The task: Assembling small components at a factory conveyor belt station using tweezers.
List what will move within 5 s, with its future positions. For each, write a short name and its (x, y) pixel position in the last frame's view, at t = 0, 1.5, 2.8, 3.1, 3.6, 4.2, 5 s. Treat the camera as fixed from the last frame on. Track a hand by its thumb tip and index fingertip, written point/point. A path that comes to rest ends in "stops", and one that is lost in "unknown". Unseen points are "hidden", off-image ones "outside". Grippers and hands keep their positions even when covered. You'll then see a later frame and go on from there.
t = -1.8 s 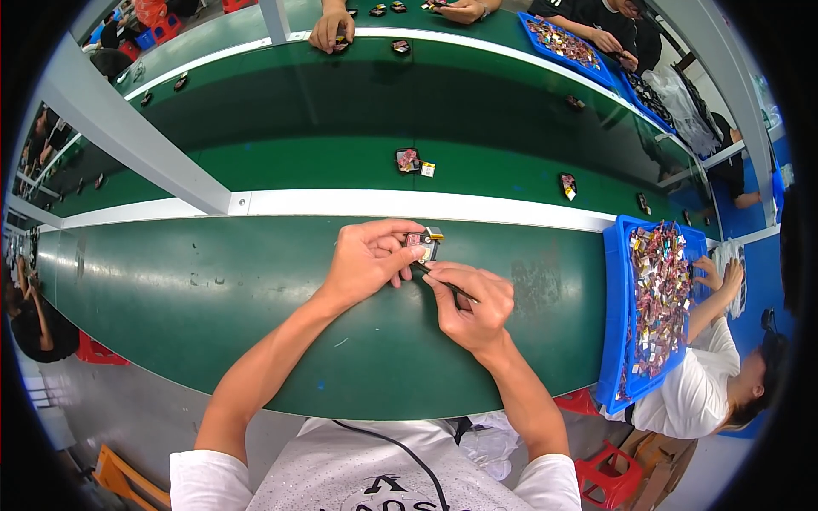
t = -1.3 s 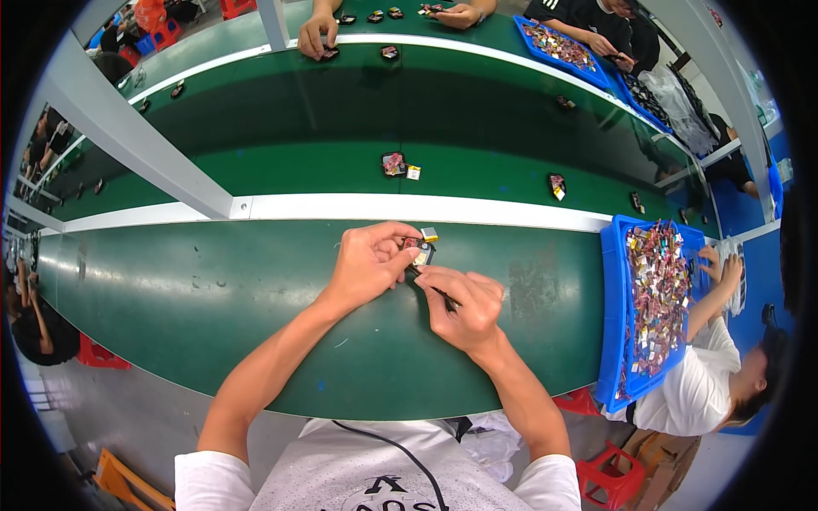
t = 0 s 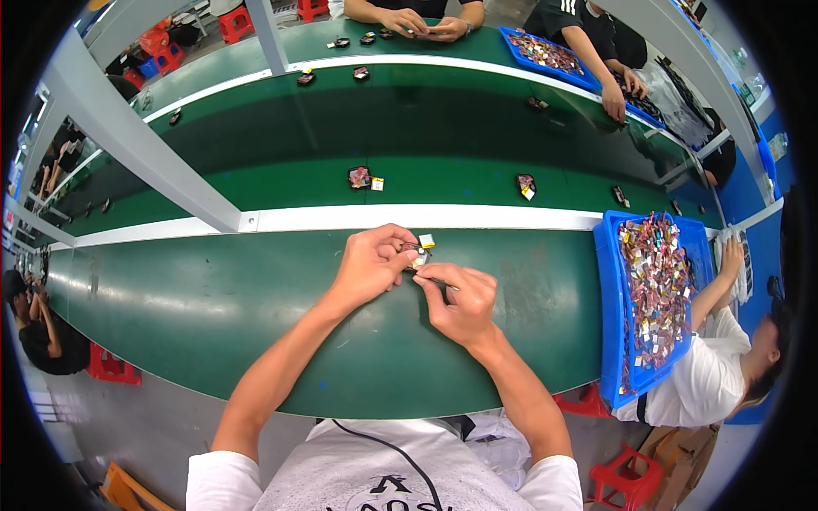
black tweezers: (437, 281) (464, 255) (481, 248) (482, 250) (489, 250) (490, 262) (494, 268)
small black electronic module with battery: (414, 253) (258, 164) stops
small black electronic module with battery: (362, 179) (374, 192) (433, 251) (436, 252) (443, 250) (448, 253) (458, 253)
left hand: (415, 251)/(415, 246) (363, 183)/(362, 185) (425, 245)/(427, 236) (425, 246)/(428, 238) (431, 247)/(436, 236) (431, 243)/(444, 239) (441, 242)/(455, 237)
right hand: (425, 277)/(425, 275) (447, 258)/(455, 251) (461, 255)/(470, 247) (462, 258)/(469, 247) (470, 256)/(475, 247) (469, 265)/(477, 259) (472, 268)/(479, 264)

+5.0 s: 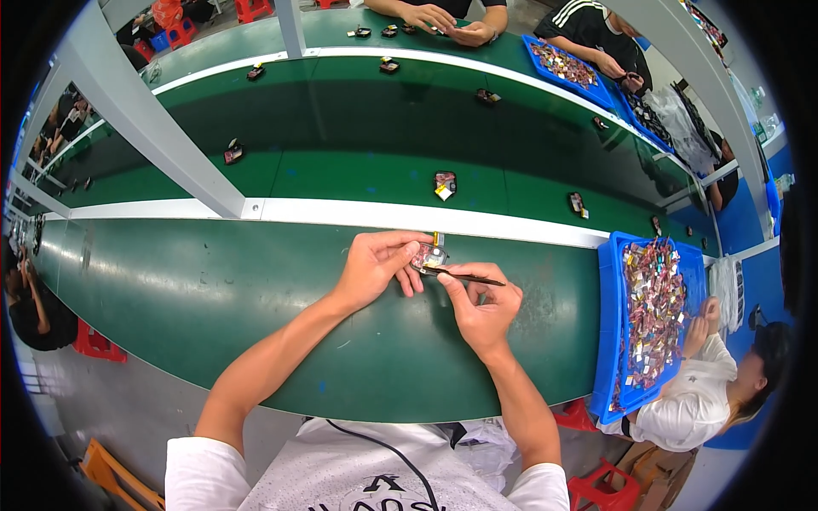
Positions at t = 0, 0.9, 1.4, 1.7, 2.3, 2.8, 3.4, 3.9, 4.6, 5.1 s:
black tweezers: (468, 277) (485, 278) (484, 283) (484, 290) (475, 300) (494, 269) (485, 270) (475, 270) stops
small black electronic module with battery: (429, 258) (459, 259) (472, 262) (482, 261) (480, 270) (355, 152) (279, 152) stops
small black electronic module with battery: (444, 185) (444, 185) (444, 185) (444, 185) (444, 185) (444, 185) (401, 192) (418, 219) (442, 265) (441, 265)
left hand: (416, 246)/(431, 242) (434, 247)/(443, 240) (443, 250)/(451, 243) (449, 251)/(456, 242) (445, 261)/(447, 249) (335, 143)/(327, 137) (384, 173)/(380, 164) (380, 186)/(376, 185) (428, 249)/(432, 244) (429, 251)/(430, 243)
right hand: (445, 275)/(453, 271) (465, 276)/(476, 270) (463, 280)/(474, 273) (467, 282)/(472, 281) (461, 283)/(462, 284) (481, 264)/(490, 259) (468, 267)/(479, 261) (460, 270)/(470, 265) stops

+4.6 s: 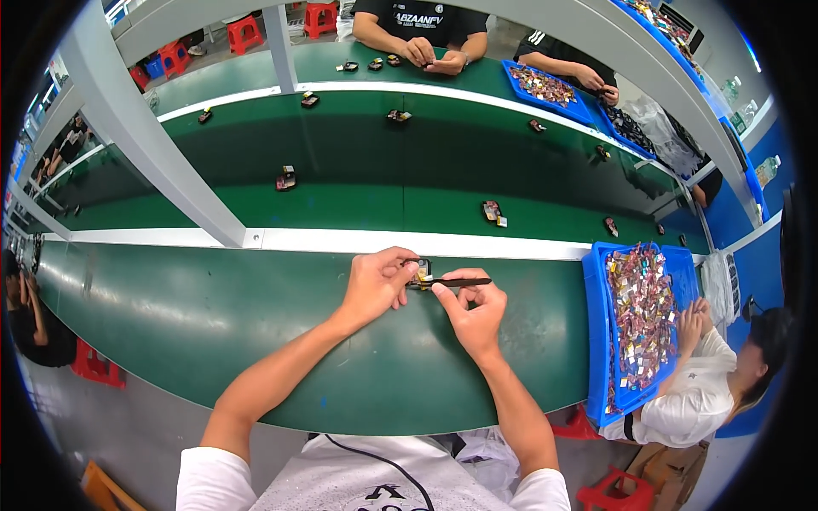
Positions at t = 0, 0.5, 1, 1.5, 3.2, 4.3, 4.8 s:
black tweezers: (458, 282) (459, 281) (461, 278) (461, 276) (451, 286) (442, 291) (438, 303)
small black electronic module with battery: (419, 273) (418, 273) (417, 273) (414, 268) (403, 261) (404, 262) (410, 265)
right hand: (438, 285)/(447, 279) (440, 284)/(450, 275) (442, 280)/(450, 273) (440, 280)/(448, 273) (430, 284)/(435, 279) (426, 288)/(431, 282) (421, 292)/(424, 293)

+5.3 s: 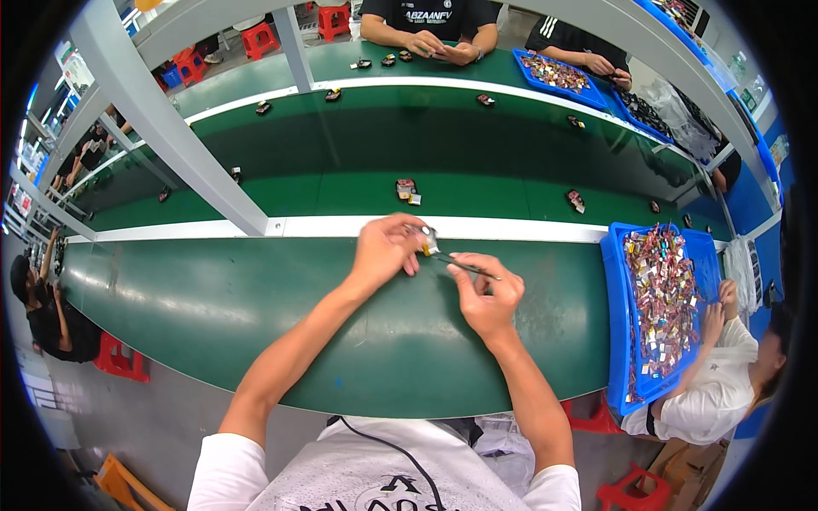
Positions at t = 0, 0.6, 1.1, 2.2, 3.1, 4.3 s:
black tweezers: (465, 266) (472, 264) (465, 265) (479, 266) (489, 264) (485, 275)
small black electronic module with battery: (426, 240) (326, 176) stops
small black electronic module with battery: (406, 190) (406, 190) (395, 200) (448, 257) (459, 267) (456, 265)
left hand: (421, 234)/(424, 226) (375, 160)/(373, 155) (387, 186)/(382, 185) (435, 248)/(439, 244) (444, 258)/(448, 252) (442, 256)/(445, 252)

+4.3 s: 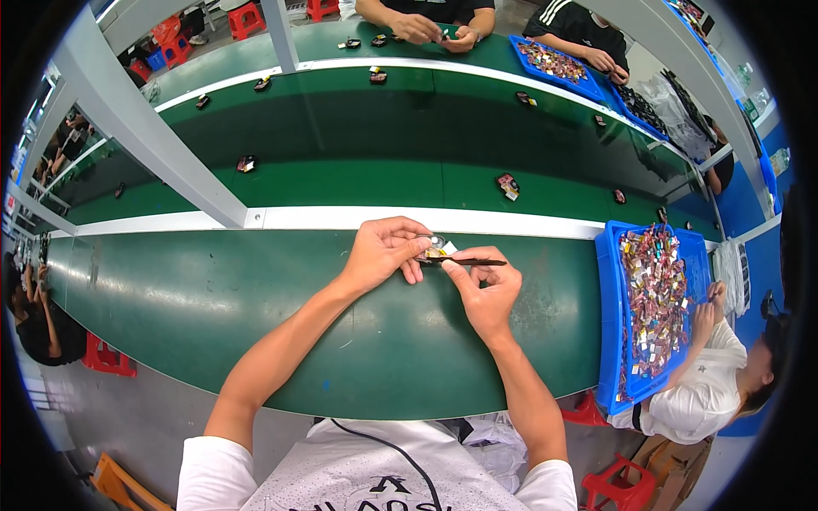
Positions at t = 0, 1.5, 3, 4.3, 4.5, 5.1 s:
black tweezers: (470, 262) (464, 262) (452, 264) (464, 254) stops
small black electronic module with battery: (436, 249) (433, 232) (248, 166) stops
small black electronic module with battery: (509, 187) (509, 187) (434, 225) (414, 253) stops
left hand: (425, 241)/(429, 236) (412, 220)/(411, 215) (411, 212)/(408, 212) (420, 251)/(421, 243) (419, 250)/(420, 243) (418, 244)/(418, 244)

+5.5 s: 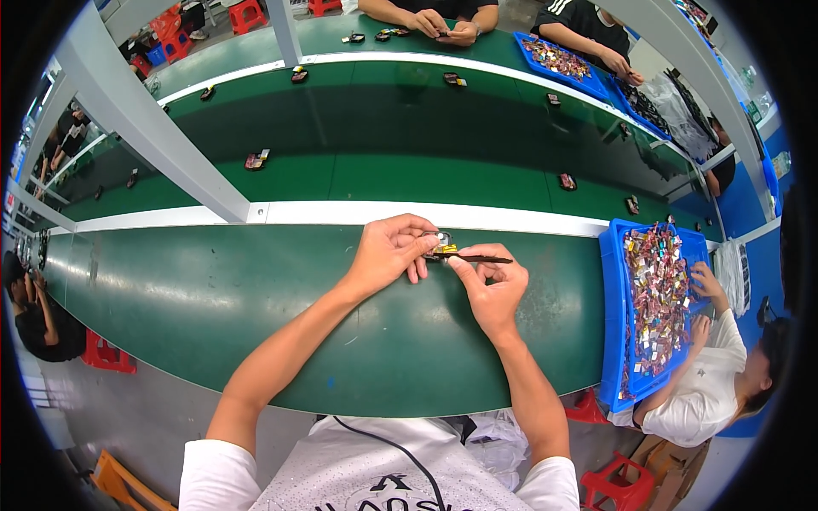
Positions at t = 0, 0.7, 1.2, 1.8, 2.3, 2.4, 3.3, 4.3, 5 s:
black tweezers: (476, 258) (475, 260) (471, 265) (468, 267) (465, 277) (464, 278) (460, 259) (442, 266) (471, 246)
small black electronic module with battery: (441, 245) (440, 246) (441, 248) (440, 250) (437, 249) (437, 249) (363, 165) (310, 154) (310, 154)
small black electronic module with battery: (567, 181) (567, 181) (567, 181) (567, 181) (567, 181) (567, 181) (567, 181) (532, 169) (456, 235)
left hand: (433, 238)/(435, 234) (430, 237)/(433, 234) (431, 237)/(434, 234) (430, 238)/(434, 235) (436, 244)/(438, 237) (438, 247)/(438, 239) (360, 162)/(357, 159) (486, 160)/(478, 167) (413, 218)/(411, 217)
right hand: (456, 257)/(461, 253) (455, 259)/(461, 257) (451, 265)/(459, 255) (449, 265)/(456, 258) (449, 268)/(451, 266) (449, 270)/(449, 268) (450, 254)/(455, 251) (432, 259)/(438, 255) (449, 248)/(458, 242)

